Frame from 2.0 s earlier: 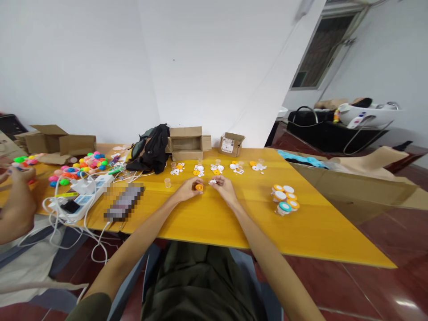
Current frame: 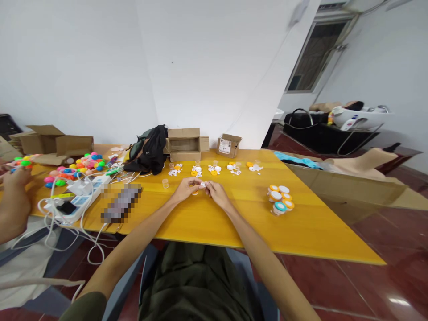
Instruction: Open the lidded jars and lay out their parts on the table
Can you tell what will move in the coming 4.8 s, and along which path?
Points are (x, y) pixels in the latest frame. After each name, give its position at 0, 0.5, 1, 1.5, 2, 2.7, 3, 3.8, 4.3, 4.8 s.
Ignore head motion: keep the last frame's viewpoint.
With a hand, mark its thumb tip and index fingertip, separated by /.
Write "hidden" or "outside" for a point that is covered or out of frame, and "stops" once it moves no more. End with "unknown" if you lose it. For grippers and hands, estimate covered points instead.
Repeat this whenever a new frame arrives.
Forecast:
left hand: (205, 187)/(204, 186) (201, 183)/(202, 183) (199, 186)/(200, 187) (190, 185)/(195, 185) (201, 185)/(202, 185) (203, 185)/(205, 184) (203, 185)/(204, 184) (196, 182)/(198, 185) (188, 186)/(190, 189) (184, 188)/(191, 189)

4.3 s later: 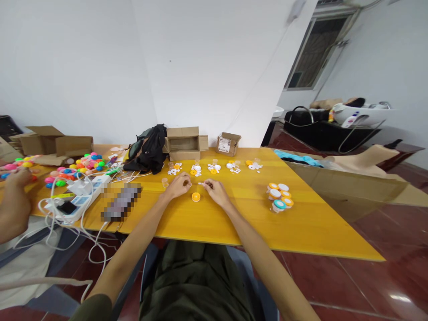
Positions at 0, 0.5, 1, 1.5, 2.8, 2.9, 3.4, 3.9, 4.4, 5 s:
orange round lid: (196, 196) (196, 196) (196, 196) (196, 196) (203, 186) (204, 184) (203, 185) (202, 185) stops
left hand: (188, 185)/(190, 188) (184, 187)/(191, 188) (189, 187)/(198, 186) (196, 190)/(199, 189) (189, 189)/(196, 189) (189, 189)/(196, 189) (202, 187)/(204, 183) (202, 188)/(202, 185) (201, 189)/(202, 187) (202, 191)/(203, 188)

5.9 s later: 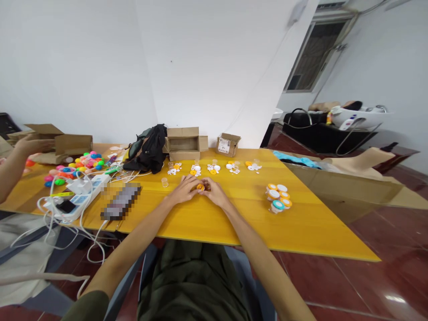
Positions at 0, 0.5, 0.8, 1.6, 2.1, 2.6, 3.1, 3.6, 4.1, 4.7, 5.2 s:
orange round lid: (200, 186) (198, 183) (194, 179) (201, 182) (215, 184) stops
left hand: (201, 190)/(203, 188) (199, 185)/(198, 185) (195, 182)/(196, 182) (200, 183)/(199, 181) (201, 190)/(200, 190) (200, 192)/(201, 191) (199, 192)/(199, 193) (198, 192)/(200, 192) (198, 191)/(200, 192) (200, 191)/(199, 192) (193, 184)/(193, 187)
right hand: (197, 193)/(198, 184) (198, 193)/(197, 185) (198, 193)/(197, 187) (198, 188)/(196, 180) (211, 185)/(208, 181) (204, 190)/(198, 190) (203, 190)/(200, 191) (204, 189)/(201, 191) (203, 189)/(202, 191) (202, 188)/(202, 191) (198, 191)/(196, 194)

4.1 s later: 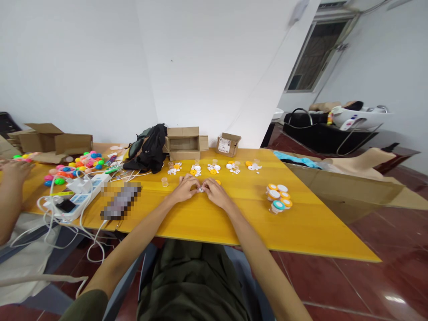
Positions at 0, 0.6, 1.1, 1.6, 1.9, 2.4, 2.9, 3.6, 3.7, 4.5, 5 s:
left hand: (198, 191)/(200, 191) (200, 190)/(199, 192) (193, 184)/(193, 187) (192, 185)/(194, 187) (198, 191)/(198, 190) (201, 192)/(199, 190) (200, 190)/(200, 188) (200, 190)/(201, 186) (196, 187)/(199, 183) (173, 177)/(181, 171) (179, 179)/(184, 180)

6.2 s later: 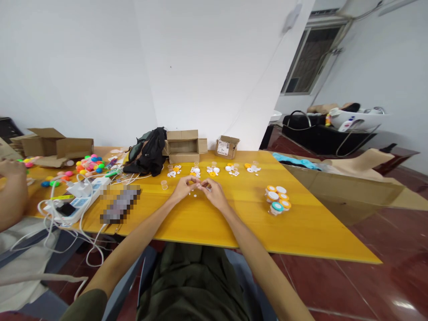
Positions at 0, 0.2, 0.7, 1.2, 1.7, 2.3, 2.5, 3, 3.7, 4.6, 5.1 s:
left hand: (201, 184)/(199, 185) (200, 182)/(198, 184) (194, 190)/(198, 191) (196, 194)/(198, 189) (186, 191)/(194, 191) (184, 190)/(194, 189) (181, 192)/(194, 189) (186, 194)/(192, 187) (178, 189)/(189, 186) (178, 179)/(184, 178) (183, 187)/(184, 190)
right hand: (199, 187)/(199, 188) (198, 187)/(198, 189) (200, 193)/(198, 193) (203, 189)/(199, 190) (212, 184)/(209, 184) (202, 189)/(200, 190) (198, 191)/(197, 192) (197, 192)/(194, 191) (196, 192)/(192, 190) (189, 195)/(185, 195) (193, 194)/(185, 192)

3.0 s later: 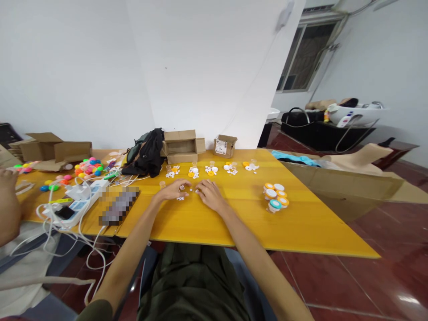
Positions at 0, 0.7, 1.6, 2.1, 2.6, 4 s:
left hand: (185, 194)/(191, 187) (177, 189)/(187, 186) (177, 179)/(183, 178) (182, 188)/(183, 191) (189, 190)/(190, 192) (184, 192)/(189, 192)
right hand: (196, 192)/(193, 191) (195, 192)/(191, 191) (188, 196)/(184, 195) (191, 194)/(184, 192) (200, 187)/(197, 190) (201, 189)/(198, 189)

